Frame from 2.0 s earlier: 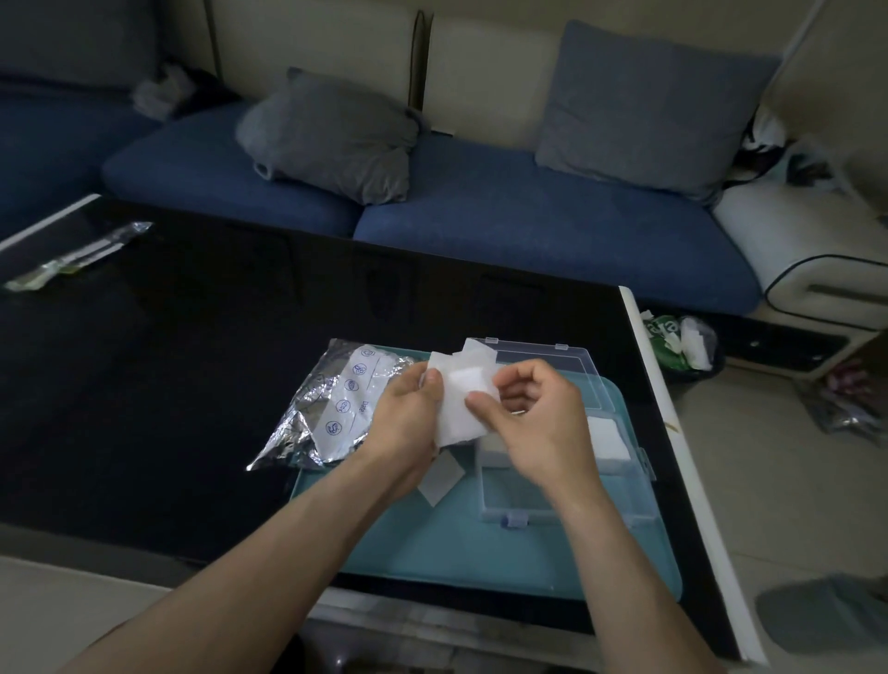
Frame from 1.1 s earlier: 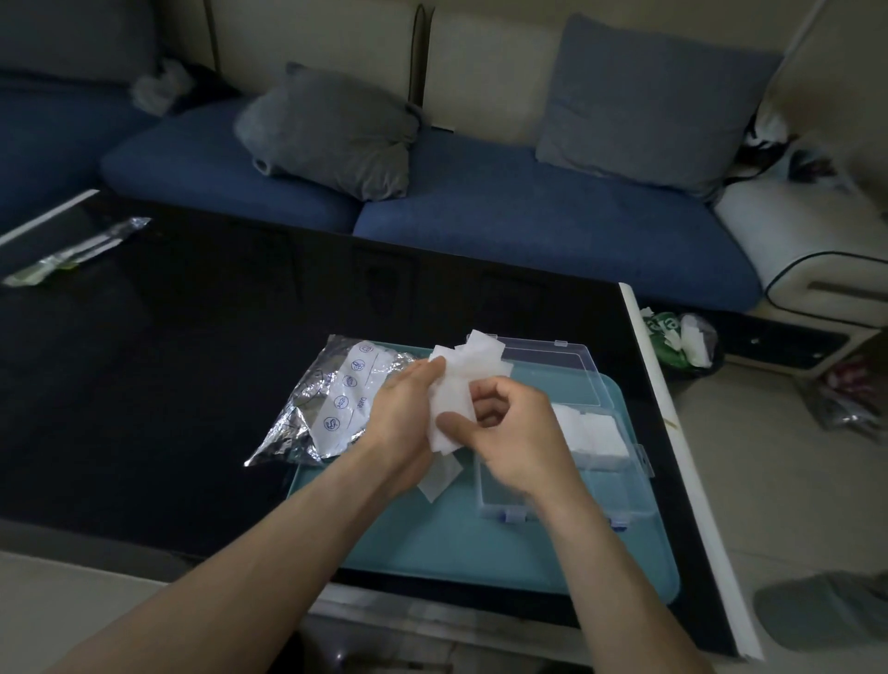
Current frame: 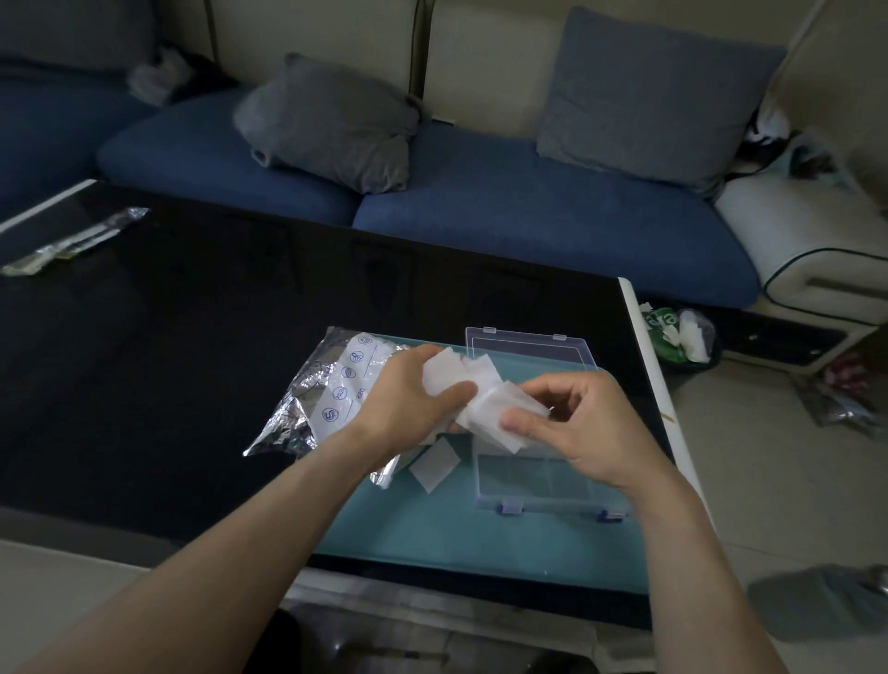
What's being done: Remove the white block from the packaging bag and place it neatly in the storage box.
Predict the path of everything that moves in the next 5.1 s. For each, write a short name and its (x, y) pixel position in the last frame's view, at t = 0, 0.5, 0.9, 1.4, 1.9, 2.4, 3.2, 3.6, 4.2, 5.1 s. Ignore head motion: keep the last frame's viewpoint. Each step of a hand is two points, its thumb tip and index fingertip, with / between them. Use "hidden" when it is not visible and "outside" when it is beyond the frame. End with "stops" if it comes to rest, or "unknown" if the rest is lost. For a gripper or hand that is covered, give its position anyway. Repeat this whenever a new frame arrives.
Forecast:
stack of white square pads: (483, 397) (495, 374) (473, 359) (481, 356) (490, 378) (495, 393) (484, 374) (495, 365) (476, 380) (473, 367)
left hand: (471, 385)/(464, 375) (450, 360)/(462, 362) (446, 359)/(460, 354) (454, 359)/(468, 351) (475, 391)/(480, 387) (482, 390)/(499, 397) (469, 376)/(472, 367) (443, 358)/(461, 367) (453, 364)/(466, 366) (448, 353)/(461, 358)
right hand: (498, 421)/(498, 401) (524, 381)/(527, 386) (498, 359)/(482, 370) (497, 351)/(508, 347) (485, 378)/(501, 349) (493, 388)/(500, 344) (494, 375)/(508, 360) (523, 360)/(525, 354) (474, 385)/(499, 365) (470, 366)/(486, 372)

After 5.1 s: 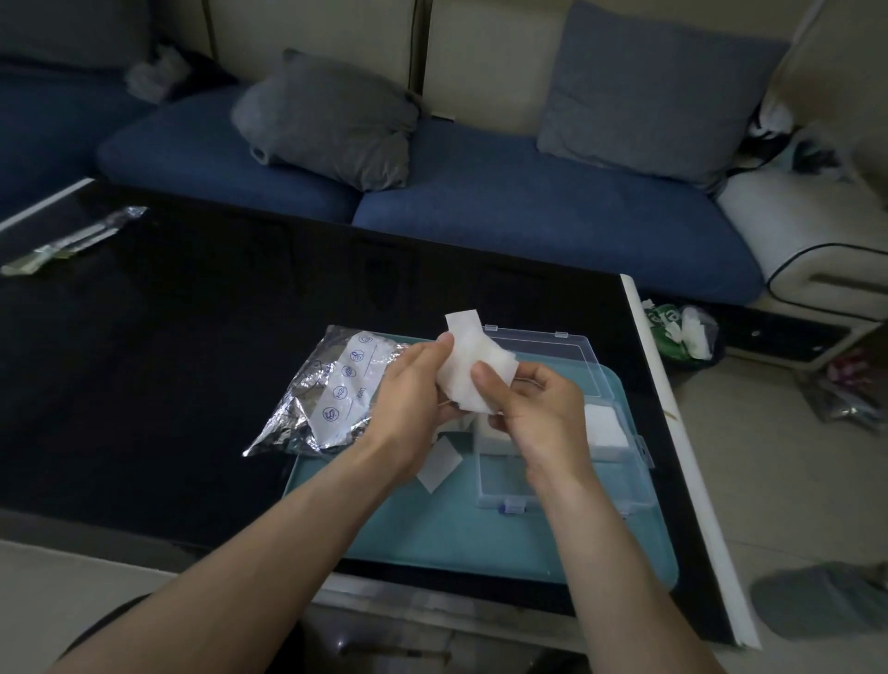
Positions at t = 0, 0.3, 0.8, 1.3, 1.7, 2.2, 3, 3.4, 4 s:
stack of white square pads: (475, 366) (461, 357) (484, 396) (490, 374) (475, 371) (480, 372) (460, 397) (461, 424) (461, 402)
left hand: (449, 351)/(463, 357) (449, 348)/(451, 350) (482, 400)/(474, 383) (471, 376)/(485, 374) (463, 357)/(484, 362) (457, 360)/(476, 361) (471, 348)/(523, 380) (504, 387)/(521, 402) (510, 389)/(517, 385)
right hand: (472, 364)/(488, 370) (477, 366)/(487, 377) (506, 360)/(502, 363) (530, 347)/(534, 347) (507, 353)/(506, 352) (513, 361)/(520, 352) (483, 385)/(483, 362) (443, 469)/(449, 341) (435, 466)/(450, 359)

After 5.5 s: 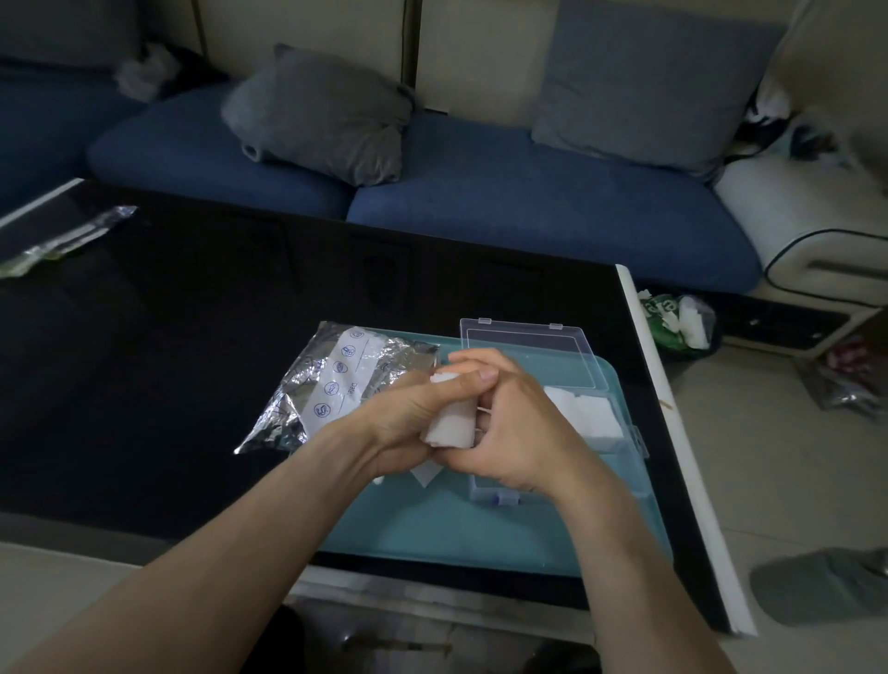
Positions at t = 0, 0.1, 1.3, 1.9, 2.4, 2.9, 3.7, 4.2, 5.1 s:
stack of white square pads: (452, 414) (455, 415) (642, 341) (600, 409) (589, 411) (596, 412) stops
left hand: (503, 372)/(502, 376) (503, 375)/(504, 376) (498, 396)/(489, 378) (492, 456)/(488, 424) (496, 458)/(489, 422) (492, 410)/(493, 405) (356, 397)/(362, 384) (350, 390)/(353, 385) (339, 379)/(348, 378)
right hand: (431, 451)/(430, 360) (436, 450)/(427, 373) (633, 346)/(635, 324) (618, 404)/(607, 388) (603, 406)/(591, 394) (618, 400)/(599, 393) (430, 458)/(413, 386) (449, 406)/(440, 420) (400, 419)/(393, 411)

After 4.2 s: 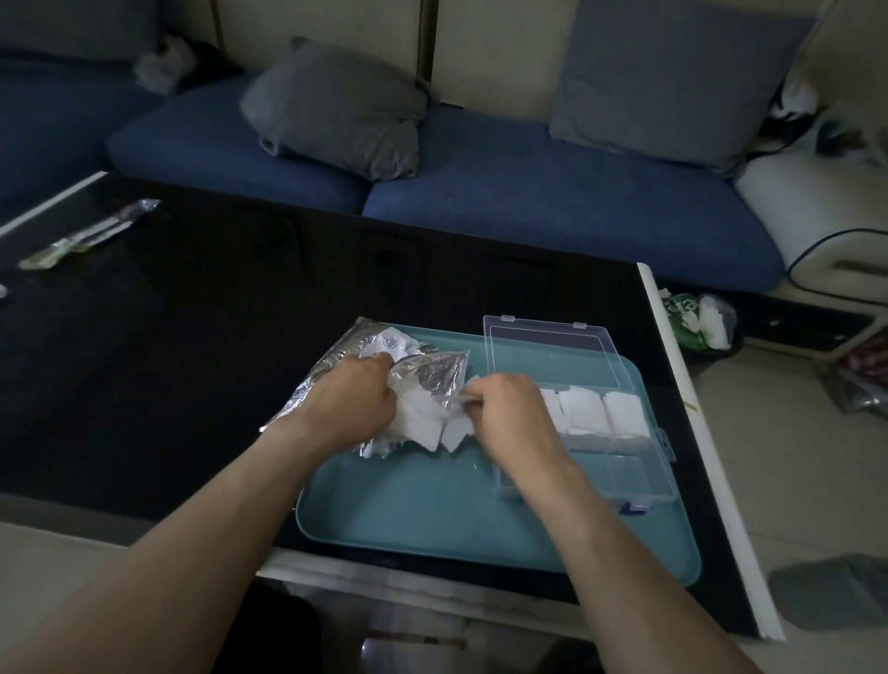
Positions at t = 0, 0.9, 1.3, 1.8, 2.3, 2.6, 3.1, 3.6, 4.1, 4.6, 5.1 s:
silver foil packaging bag: (372, 372) (375, 373) (362, 378) (351, 382) stops
stack of white square pads: (423, 418) (409, 409) (486, 369) (503, 358) (493, 361) (511, 369) (508, 365) (507, 367) (495, 364) (489, 341) (506, 351)
left hand: (377, 386)/(379, 381) (366, 375)/(374, 374) (407, 388)/(394, 358) (506, 353)/(488, 341) (467, 352)/(468, 360) (493, 358)/(494, 363) (484, 361)/(492, 367) (511, 365)/(513, 369) (480, 362)/(484, 364) (506, 348)/(507, 354) (476, 354)/(485, 353)
right hand: (475, 404)/(466, 418) (426, 417)/(418, 408) (486, 379)/(492, 369) (507, 370)/(504, 359) (544, 354)/(532, 350) (516, 367)/(513, 356) (538, 344)/(530, 355) (498, 355)/(525, 359) (547, 335)/(559, 337) (514, 329)/(512, 353) (547, 333)/(561, 319)

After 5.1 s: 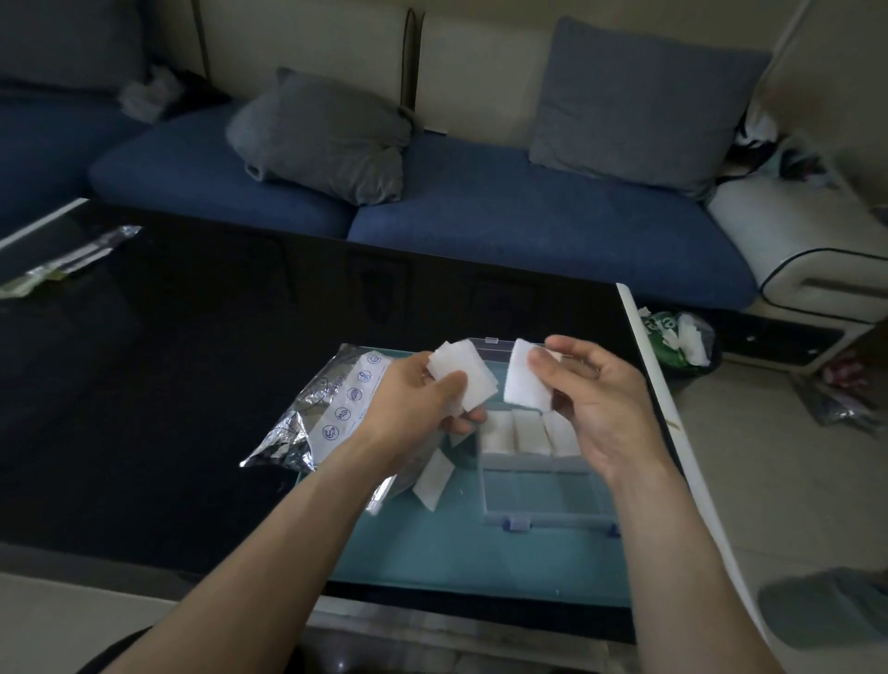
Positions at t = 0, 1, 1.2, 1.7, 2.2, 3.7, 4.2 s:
stack of white square pads: (488, 375) (484, 379) (478, 384) (489, 388) (476, 392) (464, 416) (479, 429)
left hand: (458, 378)/(467, 377) (471, 395)/(493, 373) (466, 359)/(495, 376) (475, 387)/(489, 375) (468, 373)/(491, 380) (504, 435)/(498, 411) (493, 468)/(482, 386)
right hand: (528, 357)/(541, 343) (481, 370)/(495, 371) (473, 375)/(500, 373) (520, 359)/(510, 362) (495, 379)/(502, 376) (445, 480)/(454, 391) (481, 479)/(464, 439)

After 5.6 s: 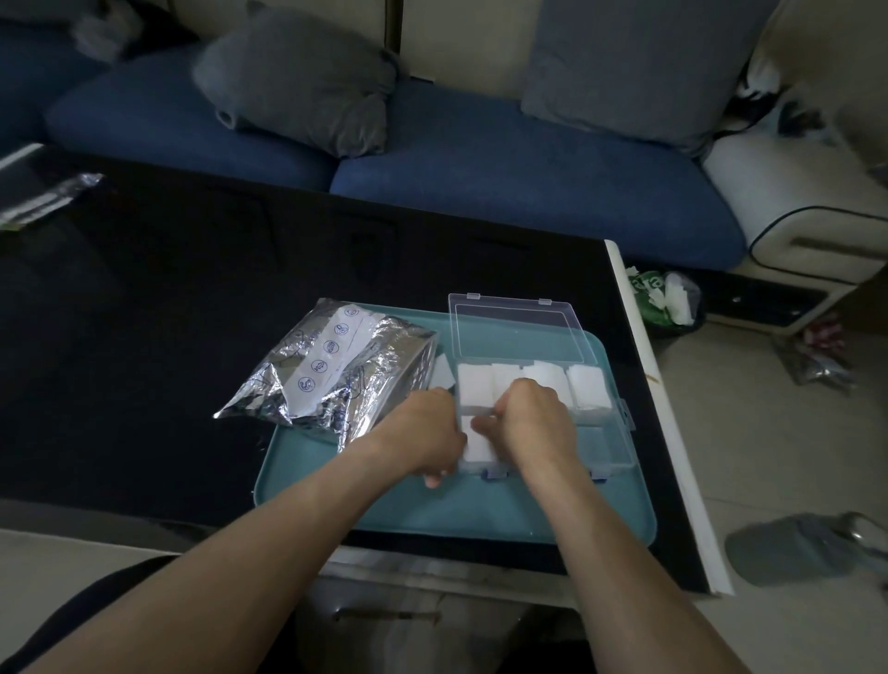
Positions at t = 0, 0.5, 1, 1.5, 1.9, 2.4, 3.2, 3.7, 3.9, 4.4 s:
silver foil packaging bag: (339, 370) (339, 370) (320, 364) (321, 359) (331, 358) (335, 363) (321, 374) (301, 368) stops
stack of white square pads: hidden hidden hidden hidden (394, 382) (380, 370) (445, 354) (462, 356) (467, 353) (448, 352)
single white square pad: (407, 435) (407, 435) (407, 435) (424, 432) (438, 428) stops
left hand: (449, 442)/(441, 447) (446, 330)/(444, 344) (369, 371)/(388, 336) (359, 370)/(375, 341) (357, 350)/(380, 332) (354, 352)/(375, 335) (375, 355)/(377, 333) (440, 329)/(467, 352) (436, 332)/(456, 349) (441, 354)/(449, 340)
right hand: (476, 422)/(500, 433) (484, 394)/(504, 389) (391, 424)/(424, 354) (426, 414)/(424, 383) (383, 371)/(400, 353) (369, 389)/(387, 383) (441, 347)/(448, 346) (455, 342)/(467, 337) (469, 334)/(482, 333) (449, 330)/(456, 335)

